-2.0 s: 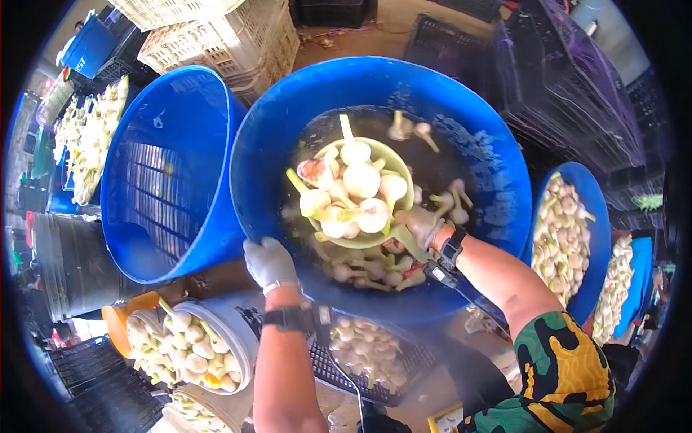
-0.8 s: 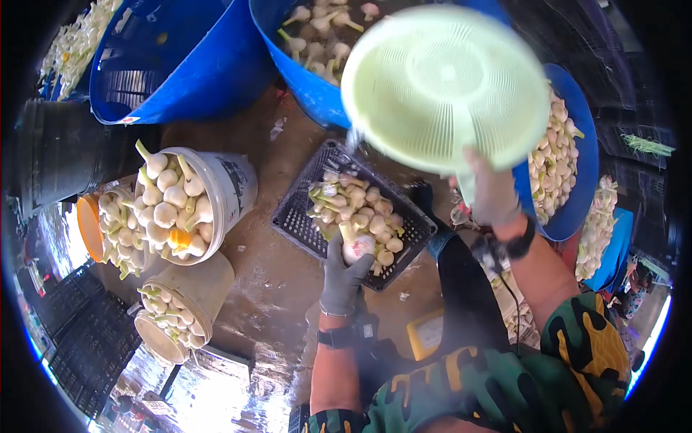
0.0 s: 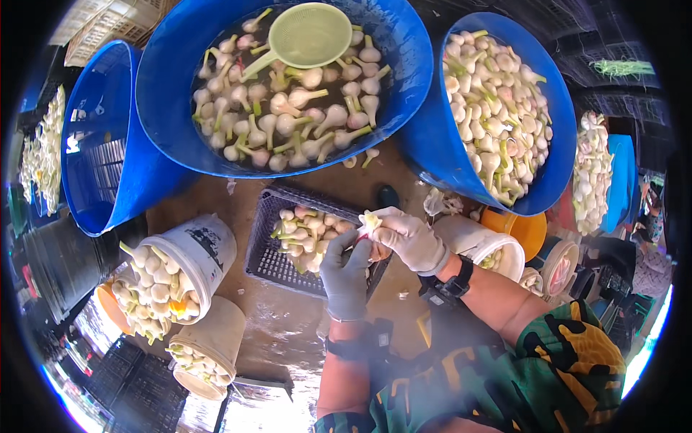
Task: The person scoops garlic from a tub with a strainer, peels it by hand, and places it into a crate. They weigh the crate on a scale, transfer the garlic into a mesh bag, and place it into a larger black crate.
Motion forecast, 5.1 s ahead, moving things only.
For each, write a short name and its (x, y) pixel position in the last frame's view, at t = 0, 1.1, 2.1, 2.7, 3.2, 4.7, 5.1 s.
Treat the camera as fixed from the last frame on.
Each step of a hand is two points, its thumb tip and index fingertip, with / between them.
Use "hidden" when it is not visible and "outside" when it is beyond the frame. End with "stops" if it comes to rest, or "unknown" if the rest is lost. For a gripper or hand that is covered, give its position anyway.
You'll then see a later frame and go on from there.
garlic bulb with purple-streaked skin: (371, 232) (370, 218) (387, 219) (392, 208) (392, 212) (403, 212) (403, 226)
left hand: (366, 239)/(357, 228) (362, 222)/(358, 207) (378, 220)/(377, 202) (391, 210)/(393, 208) (371, 202)/(375, 191) (389, 206)/(390, 204) (403, 225)/(394, 197)
right hand: (376, 229)/(368, 222) (388, 215)/(383, 206) (402, 209)/(396, 197) (398, 212)/(400, 194) (400, 200)/(393, 189) (413, 200)/(406, 200) (426, 177)/(412, 177)

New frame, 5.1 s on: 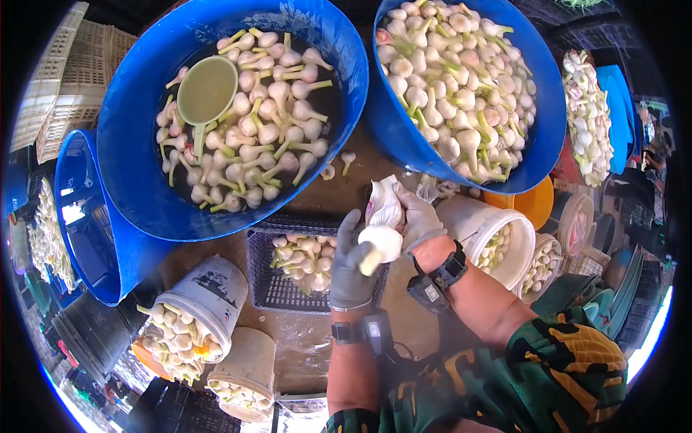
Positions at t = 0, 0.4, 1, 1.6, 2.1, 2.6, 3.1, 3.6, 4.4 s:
pale green plastic strainer: (206, 91) (206, 91) (206, 91) (206, 91) (206, 91) (206, 91) (159, 81) (206, 29) (481, 88)
garlic bulb with purple-streaked skin: (379, 242) (373, 246) (340, 242) (232, 358) hidden hidden hidden hidden hidden
left hand: (376, 245)/(362, 216) (371, 234)/(366, 224) (362, 239)/(351, 225) (216, 361)/(225, 356) (234, 374)/(235, 365) (159, 201)/(156, 211) (161, 226)/(153, 234) (161, 224)/(154, 232) (150, 221)/(149, 229)
right hand: (396, 182)/(381, 186) (395, 182)/(388, 201) (448, 215)/(446, 201) (381, 215)/(377, 210) (316, 252)/(315, 245) (212, 112)/(224, 120) (220, 113)/(229, 114) (265, 9)/outside (499, 125)/(505, 119)

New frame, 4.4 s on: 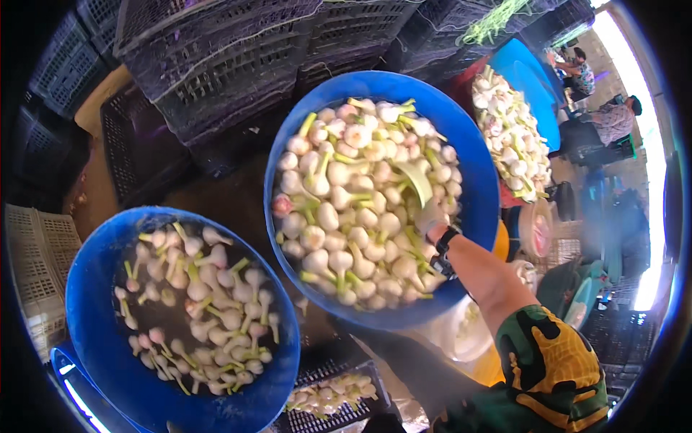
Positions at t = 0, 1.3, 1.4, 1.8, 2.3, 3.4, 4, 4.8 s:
pale green plastic strainer: (411, 182) (462, 218) (471, 243) (365, 371) (311, 380) (333, 360) (318, 347) (318, 347)
left hand: (165, 406)/(167, 410) (324, 403)/(312, 394) (343, 397)/(332, 386) (300, 412)/(285, 408) (317, 398)/(296, 399) (342, 383)/(338, 381) (372, 405)/(356, 402) (353, 402)/(346, 390)
right hand: (439, 208)/(444, 196) (474, 229)/(469, 238) (493, 256)/(486, 266) (397, 382)/(394, 373) (344, 386)/(336, 376) (361, 371)/(360, 360) (355, 399)/(347, 385) (347, 395)/(345, 390)

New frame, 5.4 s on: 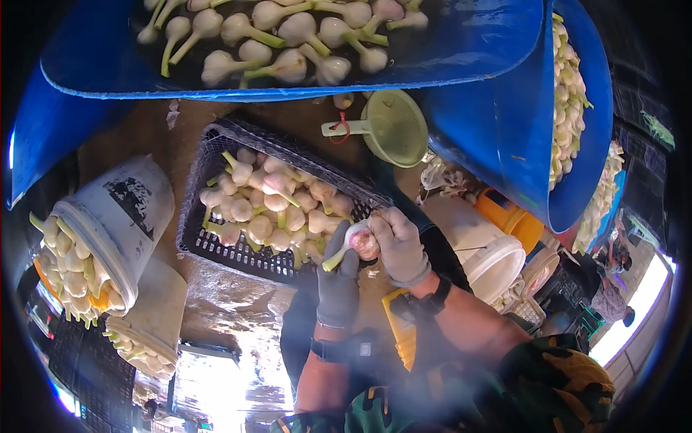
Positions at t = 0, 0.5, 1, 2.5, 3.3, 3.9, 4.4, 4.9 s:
pale green plastic strainer: (395, 128) (395, 128) (395, 128) (398, 163) (397, 145) (433, 226) hidden outside
garlic bulb with reddish base: (362, 240) (344, 238) (334, 239) hidden hidden hidden hidden hidden
left hand: (354, 249)/(347, 225) (337, 240)/(340, 222) (333, 243)/(332, 222) (333, 186)/(324, 184) (314, 190)/(309, 187) (401, 304)/(395, 284) (143, 55)/(69, 38) (81, 70)/(41, 96)
right hand: (371, 219)/(375, 221) (393, 182)/(392, 179) (419, 157)/(428, 144) (421, 147)/(420, 149) (428, 157)/(424, 162) (481, 208)/(473, 197) (574, 21)/(532, 22) (372, 21)/(383, 17)

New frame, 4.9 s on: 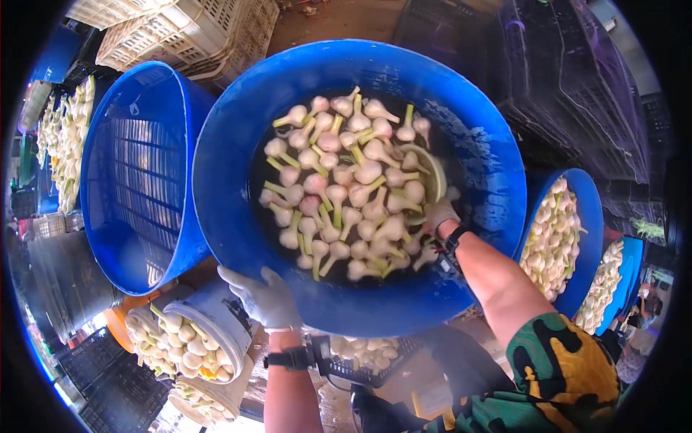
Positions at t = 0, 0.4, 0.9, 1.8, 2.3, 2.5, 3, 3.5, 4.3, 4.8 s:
pale green plastic strainer: (424, 179) (339, 176) (314, 165) (371, 348) (393, 321) (411, 257) hidden hidden hidden hidden
white garlic bulb with long stalk: hidden hidden hidden (294, 389) (357, 375) (356, 370) (348, 358) (355, 361) (355, 375) (368, 373)
left hand: (260, 270)/(218, 268) (269, 275)/(226, 271) (272, 265)/(228, 259) (270, 382)/(279, 373) (347, 368)/(348, 363) (347, 365)/(348, 360) (341, 364)/(340, 353) (351, 364)/(352, 354) (346, 372)/(348, 366) (360, 372)/(358, 363)
right hand: (426, 218)/(433, 211) (346, 190)/(350, 187) (338, 187)/(335, 194) (392, 380)/(397, 370) (409, 368)/(410, 352) (430, 313)/(417, 303) (340, 340)/(333, 327) (351, 365)/(352, 355) (349, 368)/(351, 366) (368, 360)/(369, 360)

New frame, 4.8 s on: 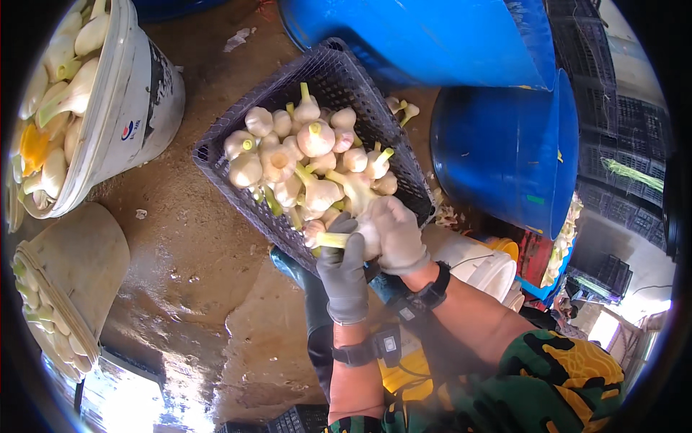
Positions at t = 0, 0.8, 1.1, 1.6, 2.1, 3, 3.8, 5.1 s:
white garlic bulb with long stalk: (364, 239) (392, 229) (384, 230) (365, 231) hidden hidden hidden hidden
large pinkish garlic bulb: (315, 137) (315, 137) (315, 137) (315, 137) (319, 109) (312, 92) (312, 92) hidden
large white garlic bulb: (320, 194) (320, 194) (320, 194) (320, 194) (320, 194) (320, 194) (359, 171) (504, 10)
left hand: (349, 236)/(342, 219) (382, 238)/(383, 221) (377, 240)/(374, 223) (360, 237)/(350, 224) (321, 231)/(292, 219) (263, 192)/(250, 169) (290, 140)/(245, 125) outside
right hand: (370, 205)/(366, 213) (399, 236)/(394, 214) (389, 229)/(391, 214) (459, 194)/(468, 184) (316, 92)/(322, 85) (370, 170)/(363, 146) (403, 204)/(380, 167) (514, 9)/(500, 2)

